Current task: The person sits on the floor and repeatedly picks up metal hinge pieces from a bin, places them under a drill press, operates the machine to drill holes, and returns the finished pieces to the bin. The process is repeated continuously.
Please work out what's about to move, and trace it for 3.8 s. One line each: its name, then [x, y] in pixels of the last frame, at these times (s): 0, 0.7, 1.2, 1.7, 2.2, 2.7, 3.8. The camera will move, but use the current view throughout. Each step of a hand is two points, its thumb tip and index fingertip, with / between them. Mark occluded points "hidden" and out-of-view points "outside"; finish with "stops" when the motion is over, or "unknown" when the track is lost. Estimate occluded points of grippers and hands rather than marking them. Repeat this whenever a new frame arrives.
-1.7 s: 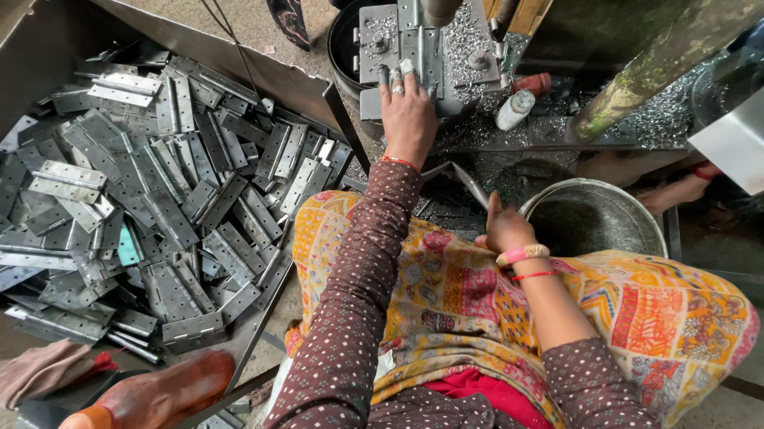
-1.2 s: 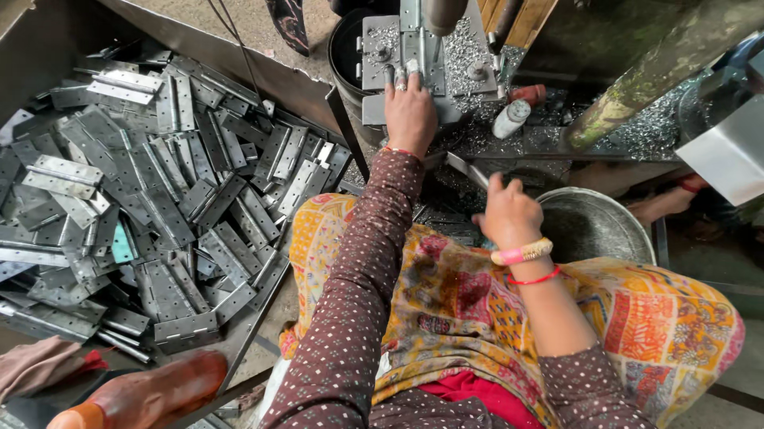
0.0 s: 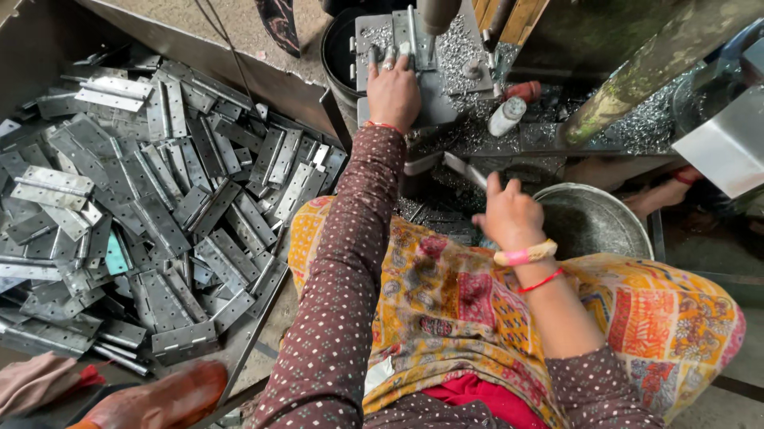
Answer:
bent metal drill press lever: [467, 170] [475, 178] [468, 175] [466, 174] [464, 180] [463, 187] [464, 178]
steel hinge with holes: [413, 38] [446, 129] [393, 93] [418, 96] [418, 87] [417, 94] [414, 50]
left hand: [410, 80]/[410, 87] [435, 156]/[432, 141] [400, 125]/[403, 104] [422, 130]/[412, 109] [415, 124]/[409, 101] [412, 123]/[408, 102] [411, 99]/[411, 99]
right hand: [476, 227]/[499, 182] [474, 203]/[496, 160] [470, 203]/[492, 163] [475, 211]/[490, 173] [473, 229]/[496, 184] [471, 234]/[494, 190] [472, 231]/[498, 183]

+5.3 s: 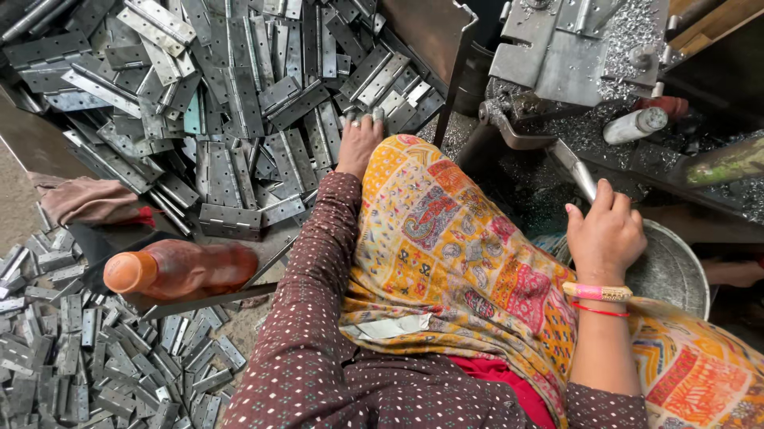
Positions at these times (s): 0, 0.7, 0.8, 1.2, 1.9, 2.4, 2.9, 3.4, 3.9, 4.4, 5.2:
bent metal drill press lever: [575, 168] [580, 172] [581, 175] [577, 175] [553, 187] [559, 180] [560, 174] [560, 171] [559, 171] [559, 174] [584, 168]
steel hinge with holes: [358, 114] [350, 81] [357, 60] [537, 50] [570, 62] [577, 41] [570, 50] [576, 33] [575, 22] [577, 11] [578, 54]
left hand: [379, 136]/[377, 120] [352, 98]/[349, 79] [359, 81]/[358, 56] [530, 80]/[522, 57] [556, 96]/[557, 67] [554, 83]/[551, 76] [547, 101]/[549, 81] [553, 81]/[554, 70] [548, 67]/[542, 76] [552, 51]/[546, 55] [550, 111]/[548, 105]
right hand: [570, 209]/[602, 188] [573, 213]/[607, 188] [572, 213]/[606, 190] [568, 215]/[603, 191] [539, 239]/[582, 204] [542, 233]/[583, 202] [546, 232]/[589, 203] [549, 227]/[590, 200] [542, 227]/[588, 194] [543, 229]/[589, 190] [566, 206]/[619, 168]

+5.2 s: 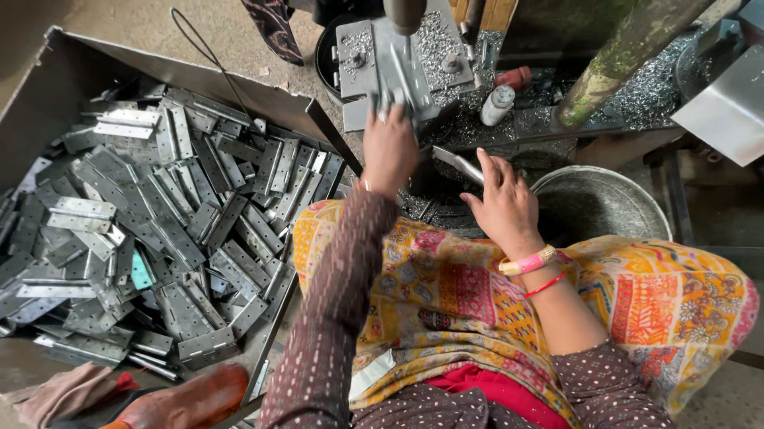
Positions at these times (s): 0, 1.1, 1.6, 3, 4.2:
steel hinge with holes: [403, 81] [401, 85] [398, 89] [396, 53] [397, 46]
left hand: [409, 132]/[408, 127] [409, 116]/[397, 104] [399, 116]/[392, 92] [403, 89]/[403, 90] [399, 77]/[400, 81]
right hand: [466, 200]/[482, 151] [467, 201]/[478, 160] [472, 225]/[489, 173] [473, 229]/[492, 173] [474, 227]/[494, 177]

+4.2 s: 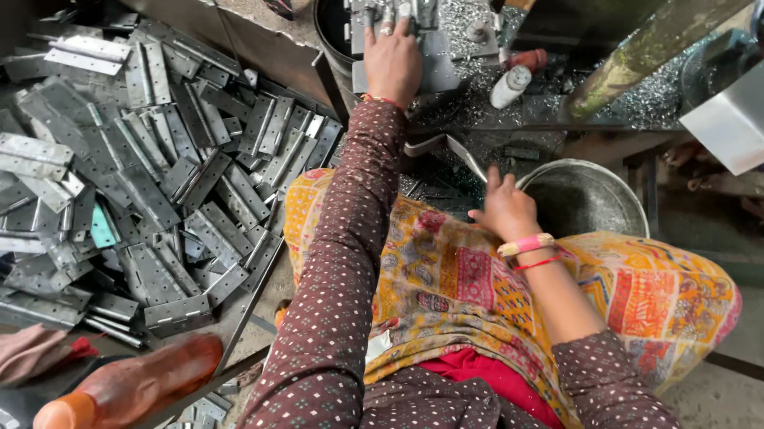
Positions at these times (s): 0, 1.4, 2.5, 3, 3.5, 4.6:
steel hinge with holes: hidden [272, 135] [270, 163] [235, 135] [398, 75] [414, 53]
left hand: [410, 48]/[409, 53] [284, 143]/[278, 134] [281, 175]/[275, 159] [249, 146]/[229, 129] [391, 113]/[375, 77] [417, 95]/[408, 82]
right hand: [470, 217]/[495, 167] [485, 193]/[496, 167] [488, 188]/[500, 166] [484, 187]/[498, 160] [479, 193]/[492, 163] [475, 194]/[496, 169]

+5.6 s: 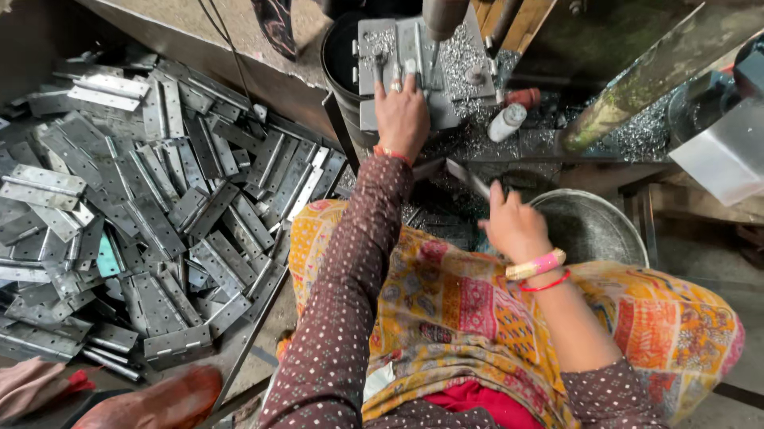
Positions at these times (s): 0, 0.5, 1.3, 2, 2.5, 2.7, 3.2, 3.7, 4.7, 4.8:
steel hinge with holes: [418, 55] [407, 42] [390, 91] [417, 89] [415, 84] [414, 71] [413, 53] [417, 43] [412, 50] [412, 50]
steel hinge with holes: hidden hidden hidden hidden hidden hidden hidden hidden [277, 184] [273, 167]
left hand: [416, 100]/[415, 100] [404, 82]/[404, 84] [406, 115]/[409, 90] [414, 128]/[405, 105] [414, 108]/[410, 96] [411, 114]/[406, 102] [419, 109]/[418, 105] [419, 86]/[418, 86] [285, 195]/[280, 178] [279, 174]/[270, 154]
right hand: [484, 226]/[500, 188] [479, 229]/[493, 190] [480, 201]/[498, 164] [476, 236]/[492, 191] [473, 243]/[491, 198] [469, 252]/[489, 204] [469, 245]/[492, 194] [479, 241]/[501, 193] [485, 209]/[499, 180] [486, 211]/[500, 181]

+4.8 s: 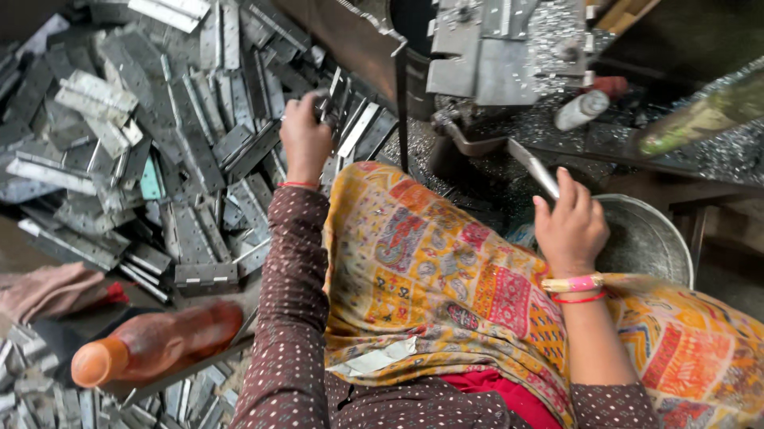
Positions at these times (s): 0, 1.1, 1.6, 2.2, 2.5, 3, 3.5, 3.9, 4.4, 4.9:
bent metal drill press lever: [534, 167] [516, 178] [514, 179] [518, 174] [521, 165] [518, 159] [530, 163] [537, 163] [535, 162] [516, 174]
steel hinge with holes: [322, 107] [498, 60] [500, 63] [503, 24] [505, 18] [498, 2] [502, 19] [526, 106] [467, 59] [499, 53]
left hand: [327, 116]/[322, 92] [487, 103]/[485, 79] [487, 103]/[486, 81] [489, 80]/[486, 71] [499, 63]/[495, 61] [487, 53]/[482, 57] [488, 73]/[485, 79] [503, 111]/[504, 105] [462, 78]/[447, 66] [486, 95]/[485, 72]
right hand: [537, 199]/[563, 171] [508, 238]/[545, 192] [507, 237]/[544, 192] [510, 233]/[550, 186] [515, 223]/[550, 183] [513, 219]/[549, 179] [525, 205]/[565, 164] [534, 192]/[578, 152] [531, 194]/[568, 155] [515, 233]/[547, 188]

